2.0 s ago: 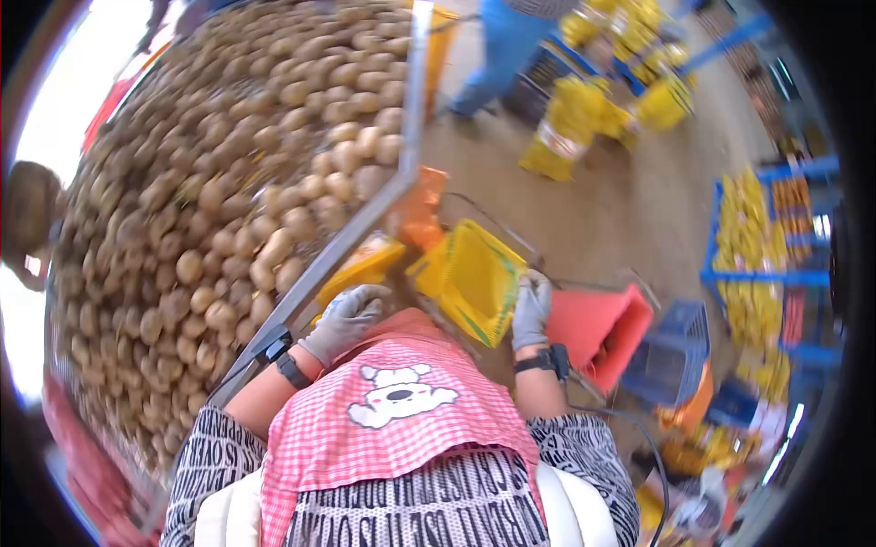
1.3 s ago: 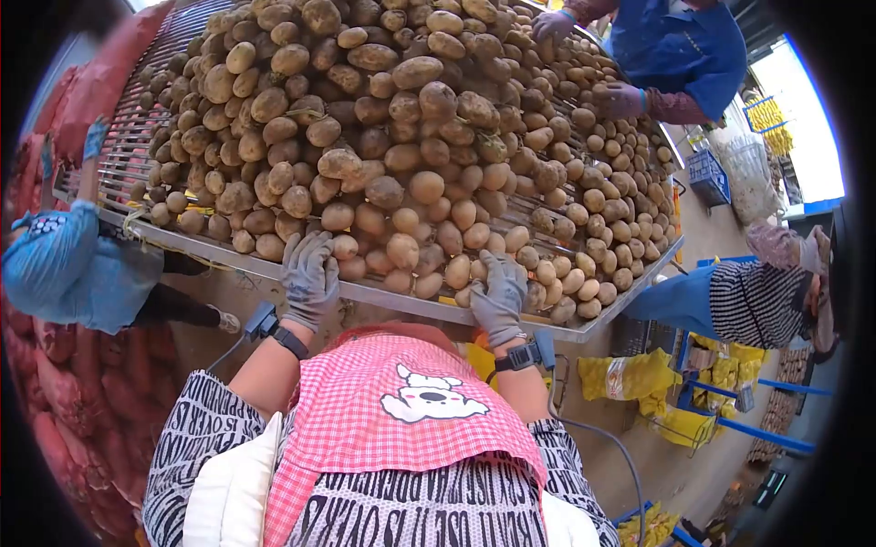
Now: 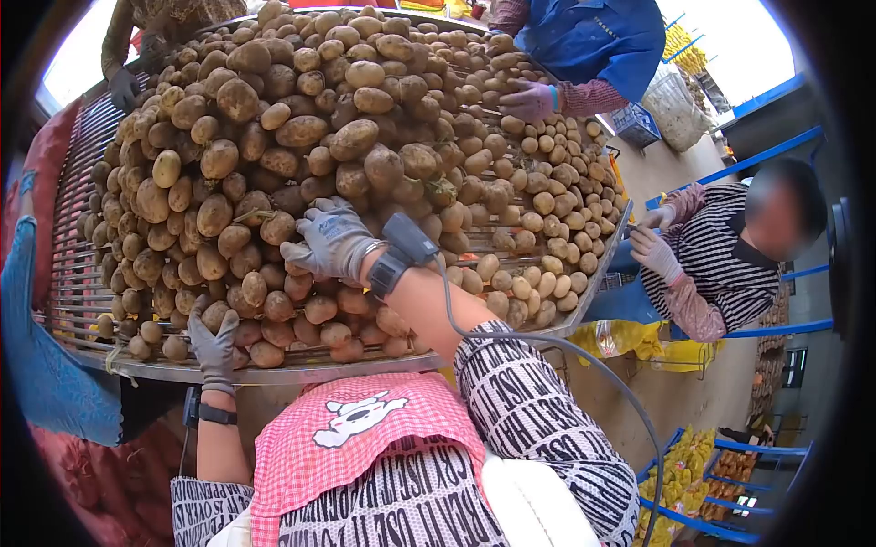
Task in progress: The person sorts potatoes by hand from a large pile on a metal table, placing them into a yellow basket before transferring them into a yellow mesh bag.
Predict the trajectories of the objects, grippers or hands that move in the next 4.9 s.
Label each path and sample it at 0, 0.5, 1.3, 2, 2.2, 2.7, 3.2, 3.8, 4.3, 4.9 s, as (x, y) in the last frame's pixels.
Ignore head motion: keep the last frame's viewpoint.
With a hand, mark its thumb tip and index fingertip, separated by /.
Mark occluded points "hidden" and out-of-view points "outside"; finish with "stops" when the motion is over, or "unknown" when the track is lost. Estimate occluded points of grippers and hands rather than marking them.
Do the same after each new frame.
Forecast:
green leafy sprig: (441, 190) (441, 190) hidden hidden hidden hidden hidden (542, 147) hidden hidden
left hand: (237, 314)/(202, 297) (283, 321)/(253, 292) (416, 219)/(385, 183) (523, 156)/(493, 127) (514, 156)/(498, 137) (423, 306)/(412, 251) (412, 326)/(412, 269) (423, 307)/(429, 248) (430, 272)/(421, 236) (252, 412)/(242, 401)
right hand: (287, 251)/(308, 234) (308, 264)/(327, 241) (441, 257)/(444, 210) (515, 201)/(540, 169) (521, 201)/(540, 175) (538, 232)/(546, 219) (542, 173)/(551, 157) (553, 171)/(550, 164) (441, 292)/(433, 274) (417, 324)/(405, 296)

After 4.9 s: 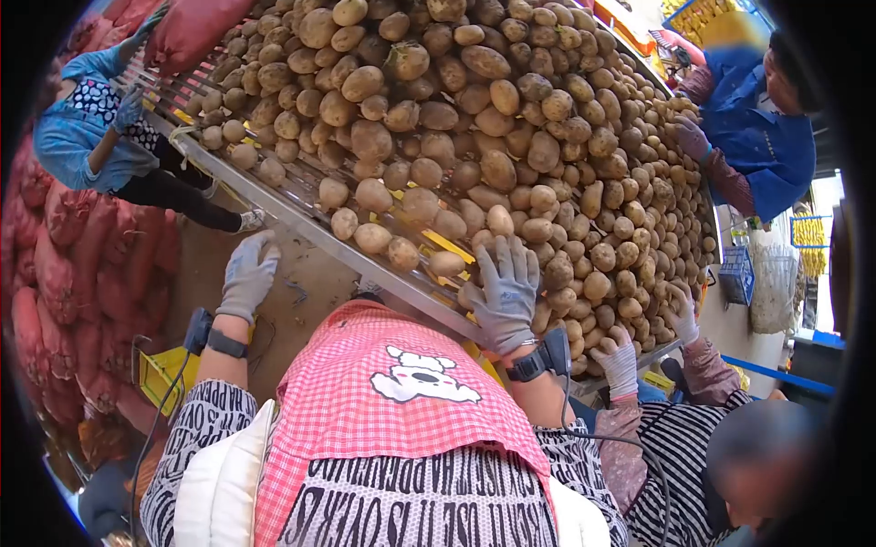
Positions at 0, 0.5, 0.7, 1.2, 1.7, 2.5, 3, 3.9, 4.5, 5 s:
oval potato and slender potato: hidden hidden hidden hidden hidden (501, 206) (484, 175) (544, 413) (493, 458) hidden
handful of brown potatoes: hidden hidden hidden hidden hidden (443, 219) (447, 227) (456, 203) (521, 448) hidden
left hand: (272, 253)/(269, 238) (385, 248)/(392, 227) (376, 234)/(384, 211) (413, 216)/(433, 194) (401, 238)/(419, 212) (440, 236)/(456, 204) (444, 251)/(457, 220) (459, 158)/(503, 198) (525, 427)/(521, 425) (503, 334)/(503, 339)
right hand: (476, 282)/(485, 250) (577, 253)/(609, 238) (580, 257)/(613, 246) (478, 213)/(491, 188) (484, 209)/(490, 190) (491, 223)/(495, 196) (474, 188)/(485, 172) (562, 439)/(563, 420) (502, 477)/(499, 461) (544, 357)/(547, 345)

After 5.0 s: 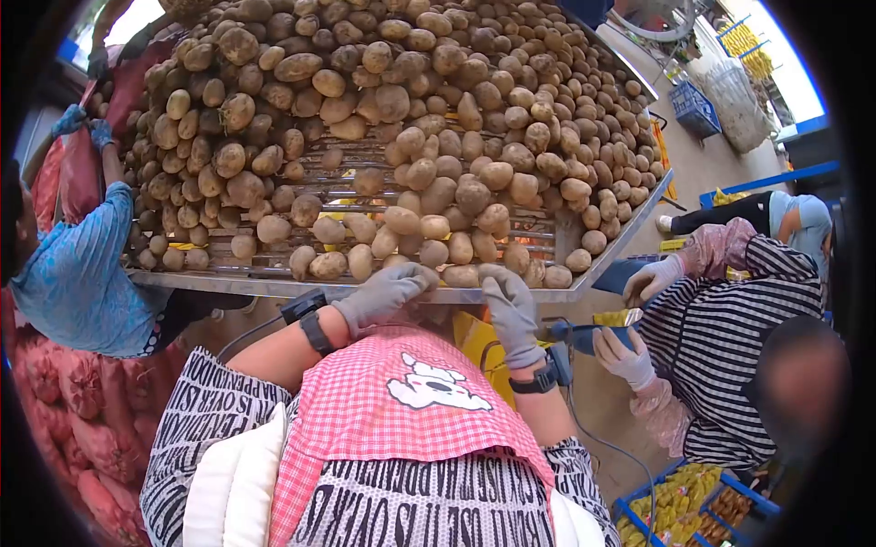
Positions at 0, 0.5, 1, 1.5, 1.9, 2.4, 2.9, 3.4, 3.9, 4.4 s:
large oval potato: (494, 222) (475, 202) (458, 187) (452, 192) (474, 232) (461, 255) (451, 273) (513, 368) hidden hidden
pair of round potatoes: hidden hidden hidden hidden hidden hidden (355, 157) (418, 265) hidden hidden
handful of small dark potatoes: hidden hidden hidden hidden hidden hidden hidden hidden (500, 403) (503, 338)
left hand: (429, 282)/(436, 287) (330, 252)/(340, 247) (349, 126)/(347, 93) (349, 173)/(343, 141) (350, 175)/(348, 143) (352, 172)/(357, 147) (368, 172)/(372, 147) (398, 272)/(440, 261) (490, 357)/(492, 352) (345, 131)/(339, 96)
right hand: (486, 283)/(484, 271) (434, 203)/(425, 186) (430, 209)/(437, 174) (437, 195)/(446, 176) (474, 232)/(464, 220) (461, 256)/(455, 241) (458, 278)/(449, 255) (532, 373)/(517, 355) (528, 411)/(514, 396) (525, 341)/(515, 329)

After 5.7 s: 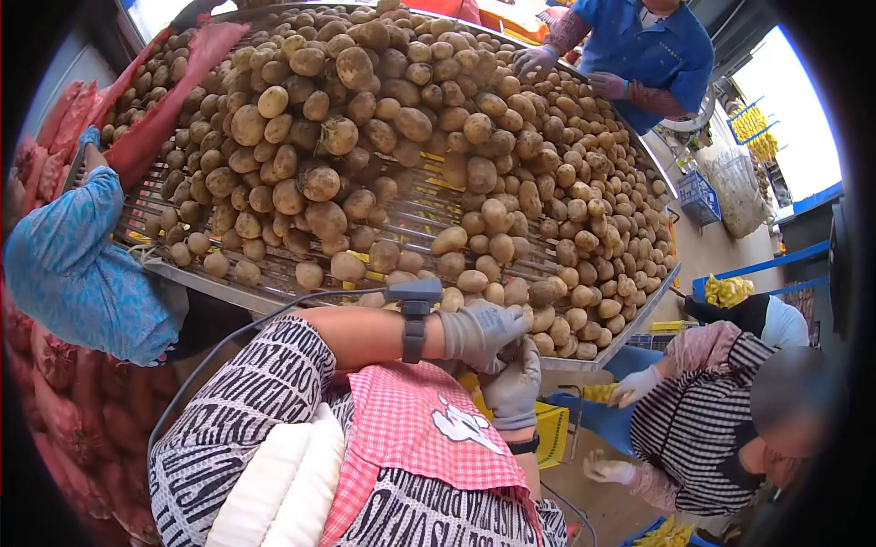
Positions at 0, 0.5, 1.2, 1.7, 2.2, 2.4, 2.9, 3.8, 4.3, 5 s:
handful of small dark potatoes: (512, 350) (517, 436) (533, 414) (486, 502) hidden hidden hidden hidden hidden hidden
left hand: (501, 363)/(520, 324) (411, 208)/(418, 189) (503, 278)/(525, 259) (510, 259)/(524, 233) (547, 327)/(564, 319) (530, 332)/(543, 325) (460, 323)/(468, 315) (583, 291)/(580, 290) (517, 231)/(525, 225) (423, 265)/(385, 234)
right hand: (529, 349)/(511, 330) (538, 444)/(532, 420) (557, 421)/(545, 394) (497, 514)/(499, 503) outside outside/(495, 535) (589, 373)/(573, 361) (562, 344)/(583, 325) (591, 338)/(612, 330) (544, 347)/(590, 321)

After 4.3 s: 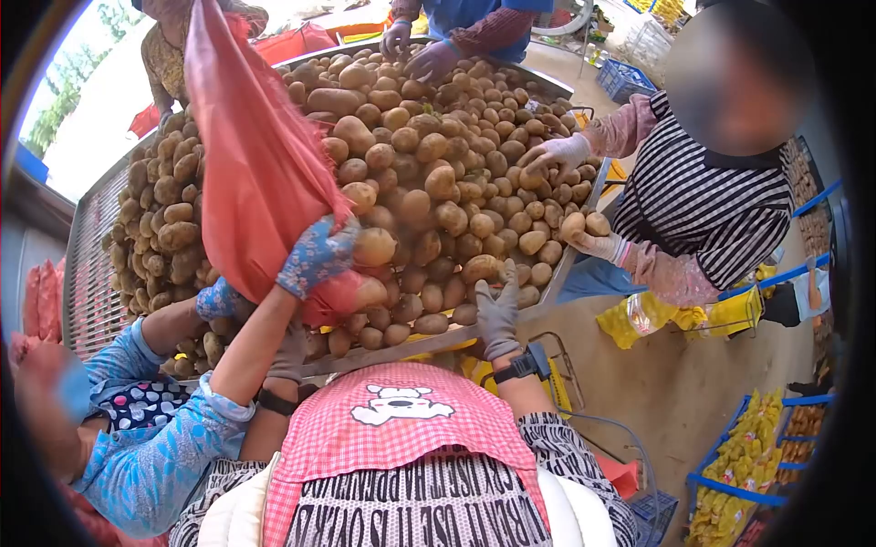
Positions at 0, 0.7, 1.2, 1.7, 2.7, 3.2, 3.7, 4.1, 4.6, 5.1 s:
pair of pale round potatoes: hidden (426, 282) (419, 283) (391, 286) (527, 353) hidden hidden hidden hidden hidden
pair of large oblong potatoes: hidden (368, 310) (377, 301) (322, 304) (304, 274) (533, 399) hidden hidden hidden hidden
handful of three potatoes: hidden hidden hidden hidden hidden hidden hidden (261, 238) (242, 188) (168, 264)
pair of muddy oblong potatoes: hidden hidden hidden hidden hidden hidden hidden hidden (286, 219) (274, 204)
left hand: (331, 229)/(336, 220) (275, 295)/(243, 285) (380, 306)/(386, 275) (328, 318)/(312, 275) (262, 278)/(315, 251) (517, 402)/(516, 384) (322, 273)/(328, 263) (259, 256)/(261, 220) (247, 200)/(229, 169) (165, 273)/(162, 242)
right hand: (480, 281)/(508, 260) (427, 312)/(462, 265) (410, 307)/(430, 258) (392, 310)/(384, 263) (572, 363)/(531, 332) (550, 426)/(540, 419) (454, 327)/(448, 319) (324, 259)/(320, 244) (294, 232)/(283, 203) (273, 225)/(270, 191)

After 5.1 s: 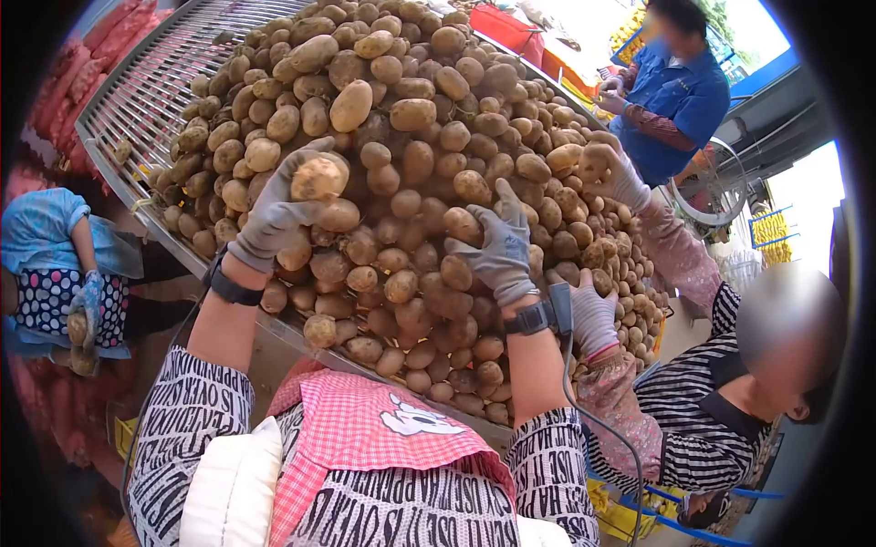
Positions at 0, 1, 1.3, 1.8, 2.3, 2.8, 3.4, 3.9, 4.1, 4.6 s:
handful of three potatoes: (323, 189) (306, 215) (337, 254) (525, 504) hidden hidden hidden hidden hidden hidden
pair of muddy oblong potatoes: (467, 226) (390, 192) (453, 271) (525, 539) hidden hidden hidden hidden hidden hidden
pair of large pale potatoes: hidden hidden hidden hidden hidden hidden (348, 104) (288, 136) (278, 202) (265, 233)
pair of tan potatoes: hidden hidden hidden hidden hidden hidden (437, 254) (405, 103) (403, 119) (388, 176)
left hand: (317, 205)/(331, 149) (274, 192)/(314, 183) (294, 216)/(348, 231) (546, 491)/(524, 511) (502, 467)/(492, 472) (384, 239)/(392, 231) (360, 122)/(350, 91) (239, 124)/(283, 116) (229, 184)/(272, 187) (219, 214)/(262, 218)
right hand: (449, 243)/(472, 207) (436, 194)/(387, 175) (516, 303)/(461, 245) outside/(542, 534) (501, 508)/(494, 499) (471, 383)/(468, 369) (424, 272)/(430, 252) (405, 123)/(409, 83) (396, 138)/(418, 113) (386, 211)/(397, 170)

